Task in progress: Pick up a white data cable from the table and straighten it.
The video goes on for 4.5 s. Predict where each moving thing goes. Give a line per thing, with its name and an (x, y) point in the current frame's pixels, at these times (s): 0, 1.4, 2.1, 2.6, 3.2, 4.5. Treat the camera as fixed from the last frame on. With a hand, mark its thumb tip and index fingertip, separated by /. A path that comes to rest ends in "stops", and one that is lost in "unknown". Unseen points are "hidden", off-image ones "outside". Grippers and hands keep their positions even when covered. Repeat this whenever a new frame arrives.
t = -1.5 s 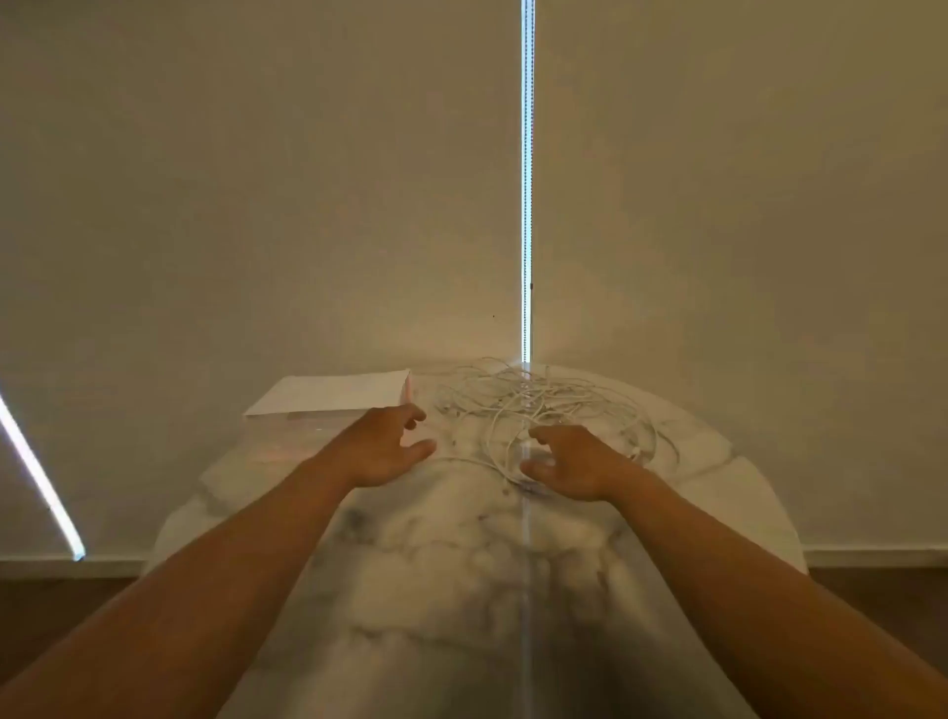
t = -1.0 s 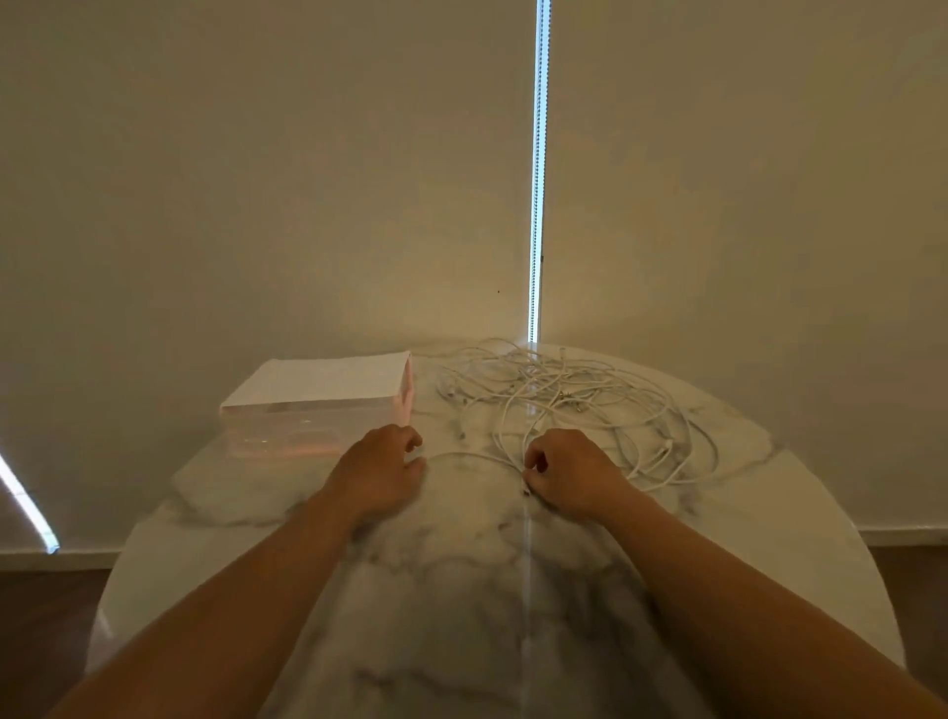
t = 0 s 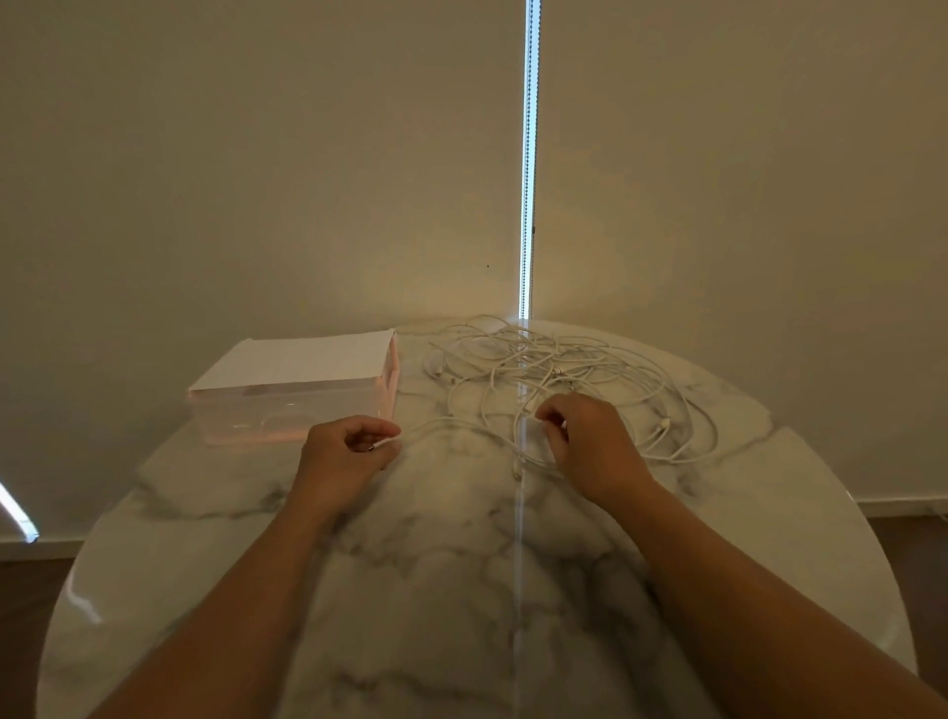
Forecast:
white data cable: (511, 446) (496, 457) (502, 450) (558, 456) (542, 414) (513, 539)
left hand: (397, 445)/(398, 430) (272, 394)/(299, 404) (498, 469)/(496, 470) (463, 441)/(465, 458) (395, 399)/(408, 410) (331, 509)/(334, 481)
right hand: (547, 423)/(539, 423) (515, 459)/(554, 475) (495, 458)/(503, 462) (598, 458)/(583, 456) (631, 429)/(604, 425) (560, 508)/(547, 506)

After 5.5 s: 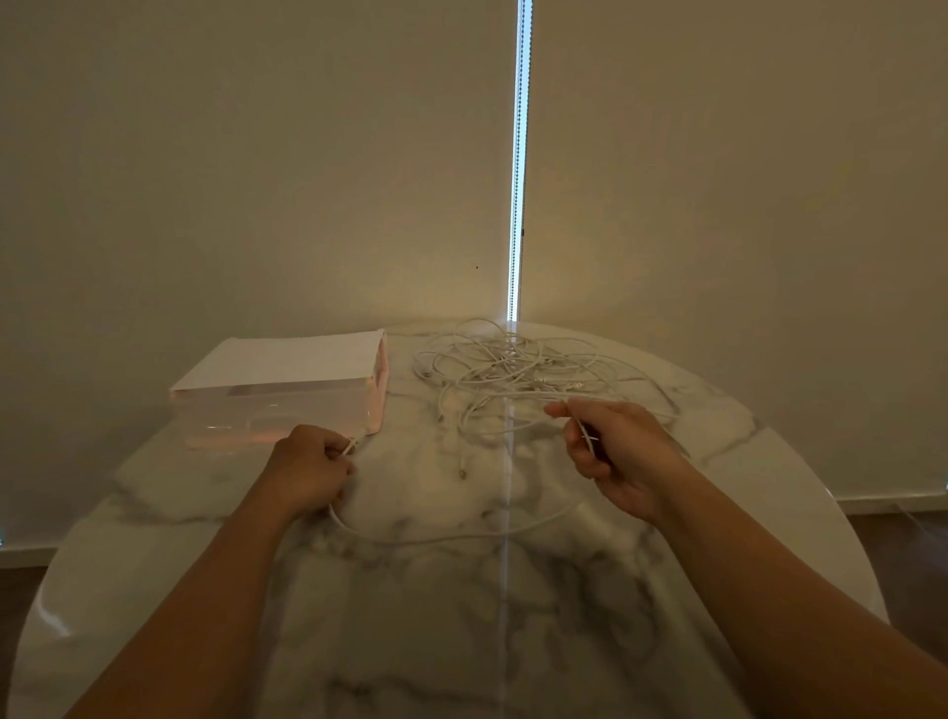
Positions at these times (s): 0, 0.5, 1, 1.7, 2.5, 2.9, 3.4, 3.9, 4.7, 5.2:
white data cable: (541, 522) (545, 533) (525, 596) (520, 582) (568, 557) (570, 631) (555, 645) (551, 672) (510, 668) (525, 682)
tangled bunch of white cables: (533, 374) (533, 374) (533, 374) (543, 383) (532, 384) (529, 387) (538, 387) (539, 392) stops
left hand: (342, 466)/(361, 461) (339, 461)/(357, 467) (546, 458)/(543, 470) (538, 477)/(541, 477) (547, 569)/(558, 559) (569, 531)/(550, 522) (569, 478)/(555, 472) (529, 499)/(519, 498) (556, 598)/(533, 587) (575, 495)/(546, 500)
right hand: (570, 405)/(549, 418) (577, 403)/(556, 407) (582, 465)/(578, 489) (584, 456)/(589, 456) (609, 414)/(616, 415) (587, 426)/(597, 415) (580, 446)/(581, 434) (573, 444)/(579, 444) (580, 444)/(587, 447) (583, 490)/(578, 452)

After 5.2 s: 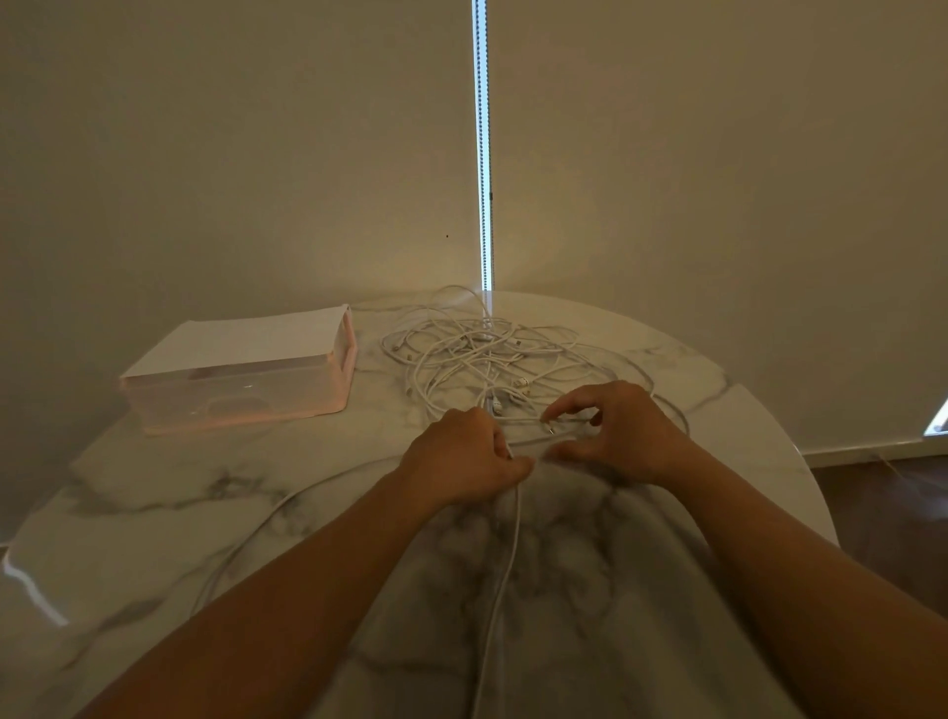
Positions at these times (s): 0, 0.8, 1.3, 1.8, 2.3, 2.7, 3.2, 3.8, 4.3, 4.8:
white data cable: (487, 645) (439, 648) (443, 643) (451, 646) (483, 641) (487, 632) (511, 629) (479, 620) (508, 675) (508, 675)
tangled bunch of white cables: (504, 363) (511, 366) (511, 364) (514, 367) (512, 366) (513, 366) (509, 366) (514, 372) (510, 384) (517, 389)
left hand: (537, 460)/(510, 467) (496, 469)/(490, 478) (506, 458)/(501, 468) (489, 426)/(498, 438) (487, 455)/(487, 455) (494, 431)/(490, 446) (547, 548)/(542, 540) (521, 525)/(524, 522) (491, 486)/(493, 484) (486, 465)/(485, 462)
right hand: (548, 455)/(543, 418) (538, 435)/(535, 430) (542, 433)/(533, 431) (499, 468)/(502, 458) (543, 435)/(538, 439) (554, 447)/(532, 440) (487, 404)/(526, 425) (522, 385)/(524, 383) (561, 370)/(562, 398) (584, 444)/(593, 441)

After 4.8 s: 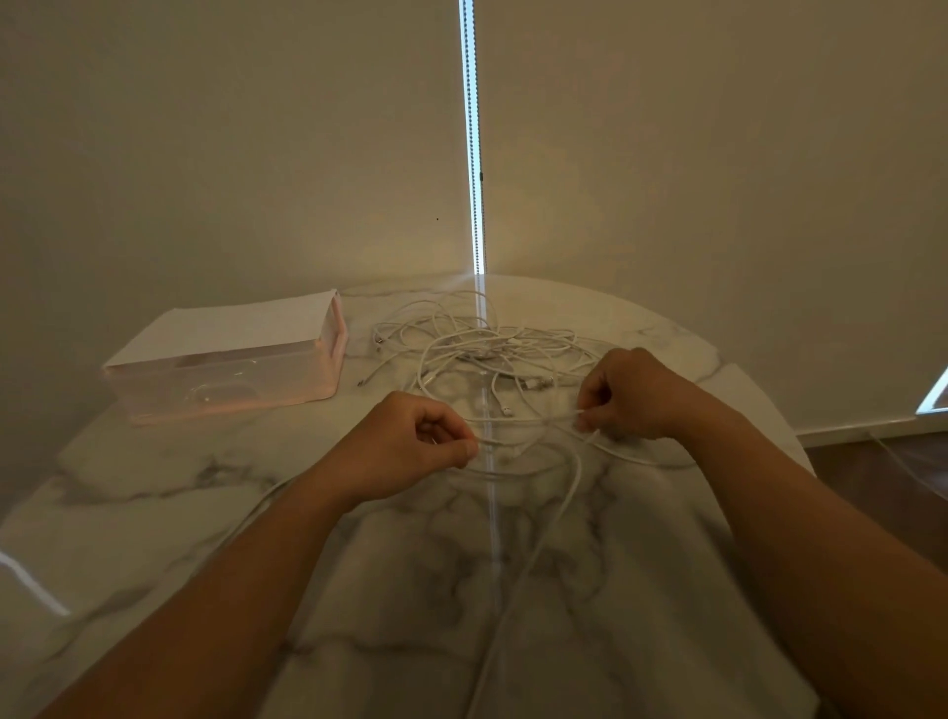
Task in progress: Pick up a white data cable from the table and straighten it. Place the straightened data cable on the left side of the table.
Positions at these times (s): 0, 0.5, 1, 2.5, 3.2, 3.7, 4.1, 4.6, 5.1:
white data cable: (484, 670) (484, 670) (484, 670) outside outside outside outside outside outside
left hand: (475, 448)/(475, 445) (503, 457)/(502, 449) (463, 472)/(474, 465) (346, 457)/(343, 459) (357, 438)/(359, 433) (350, 429)/(350, 435) (317, 404)/(319, 412) (295, 395)/(297, 398) (269, 385)/(281, 375)
right hand: (576, 426)/(585, 423) (570, 425)/(575, 405) (530, 441)/(534, 447) (560, 460)/(544, 438) (542, 393)/(546, 395) (473, 536)/(473, 523) (577, 459)/(567, 442) outside/(430, 687) (538, 552)/(544, 540)

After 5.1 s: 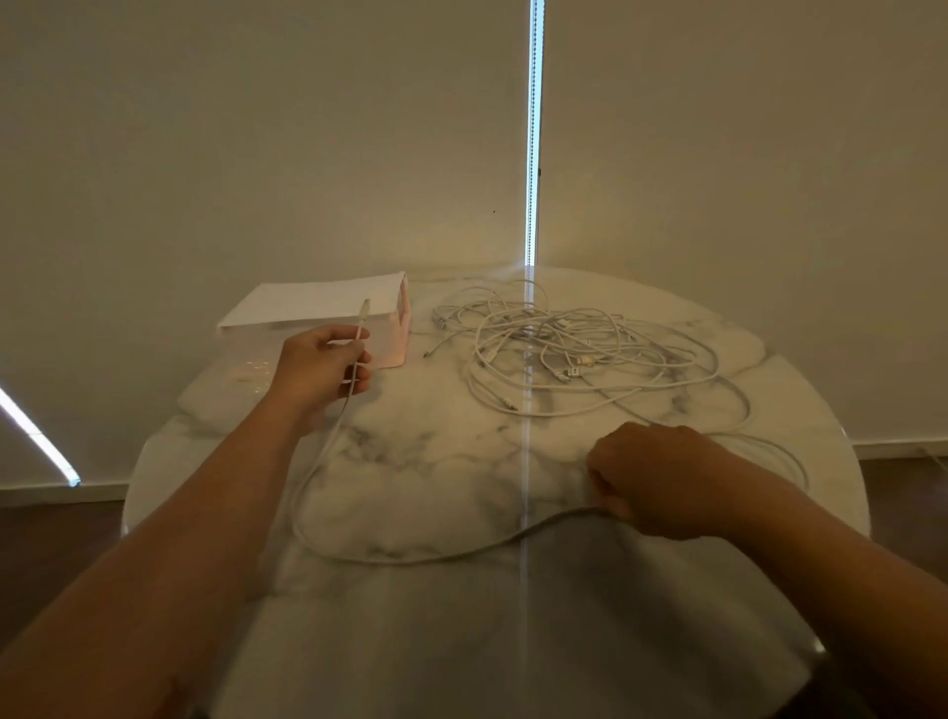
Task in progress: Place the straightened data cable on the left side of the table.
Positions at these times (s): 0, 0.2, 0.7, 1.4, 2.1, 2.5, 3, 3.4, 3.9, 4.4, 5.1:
white data cable: (489, 546) (498, 555) (486, 585) (562, 635) (573, 646) (572, 656) (508, 680) (512, 683) (523, 683) (408, 694) (391, 684)
left hand: (359, 347)/(367, 339) (354, 348)/(363, 341) (356, 343)/(368, 341) (300, 377)/(319, 374) (331, 368)/(344, 383) (333, 363)/(347, 377) (343, 372)/(352, 390) (341, 380)/(351, 395) (343, 376)/(353, 394) (346, 381)/(356, 397) (389, 388)/(384, 401)
right hand: (593, 496)/(598, 486) (555, 493)/(584, 474) (369, 420)/(364, 436) (468, 504)/(477, 511) (454, 489)/(479, 493) (415, 509)/(422, 505) (611, 466)/(592, 459) (655, 428)/(660, 428) (354, 588)/(388, 565) (464, 465)/(467, 448) (596, 459)/(600, 455)

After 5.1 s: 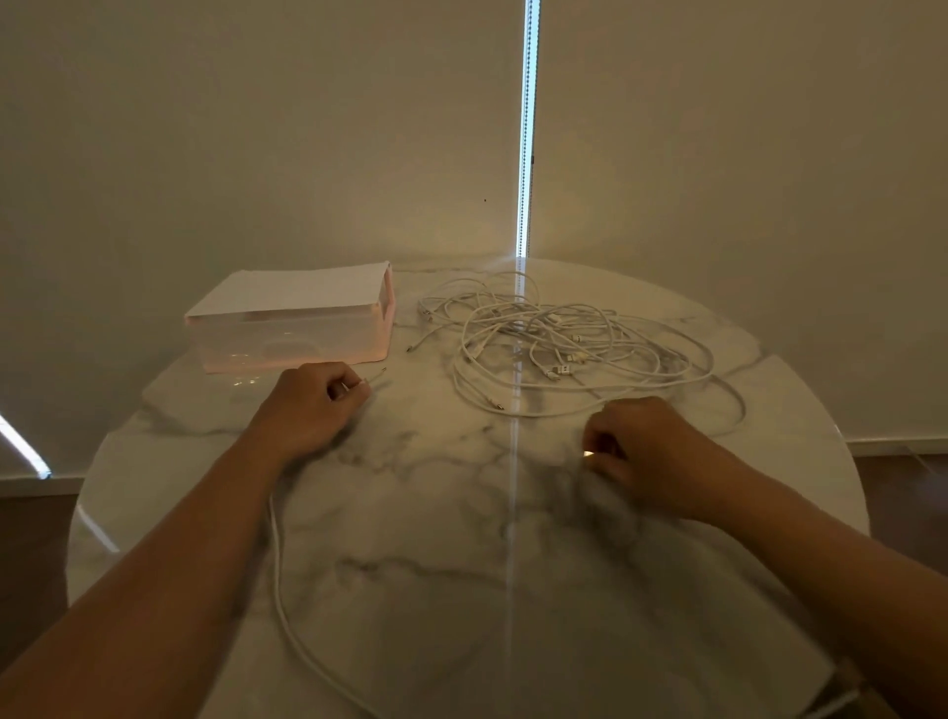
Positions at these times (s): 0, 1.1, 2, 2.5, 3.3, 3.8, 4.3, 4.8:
white data cable: (363, 706) (289, 607) (292, 585) (292, 583) (290, 590) stops
left hand: (368, 385)/(363, 398) (394, 391)/(392, 403) stops
right hand: (586, 463)/(590, 459) (554, 336)/(553, 338) (553, 356)/(564, 365) (592, 289)/(590, 300) (570, 285)/(593, 347) (488, 352)/(535, 369) (534, 319)/(535, 337) (568, 268)/(560, 277)

